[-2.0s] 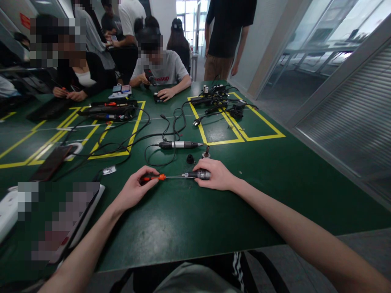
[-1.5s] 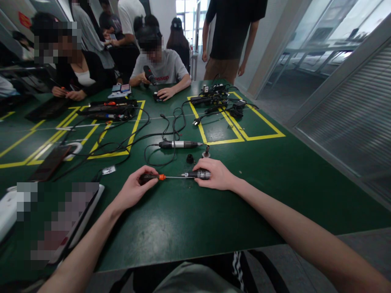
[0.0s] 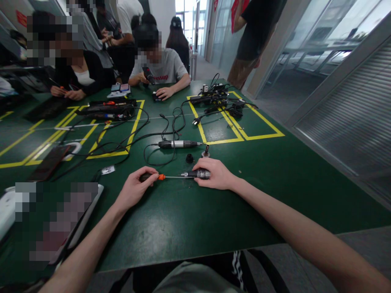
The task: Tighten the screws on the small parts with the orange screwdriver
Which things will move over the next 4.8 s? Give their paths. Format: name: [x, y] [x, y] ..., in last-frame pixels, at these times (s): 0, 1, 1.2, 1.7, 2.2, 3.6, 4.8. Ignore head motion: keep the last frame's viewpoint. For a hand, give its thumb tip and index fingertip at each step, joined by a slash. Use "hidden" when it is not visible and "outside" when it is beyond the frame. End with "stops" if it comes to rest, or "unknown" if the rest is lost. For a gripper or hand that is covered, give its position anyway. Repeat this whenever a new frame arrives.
left hand: [160, 174]/[158, 176] [159, 174]/[154, 168] [159, 172]/[154, 172] [158, 173]/[153, 171] [158, 173]/[155, 169] [159, 173]/[157, 174] [160, 177]/[157, 174]

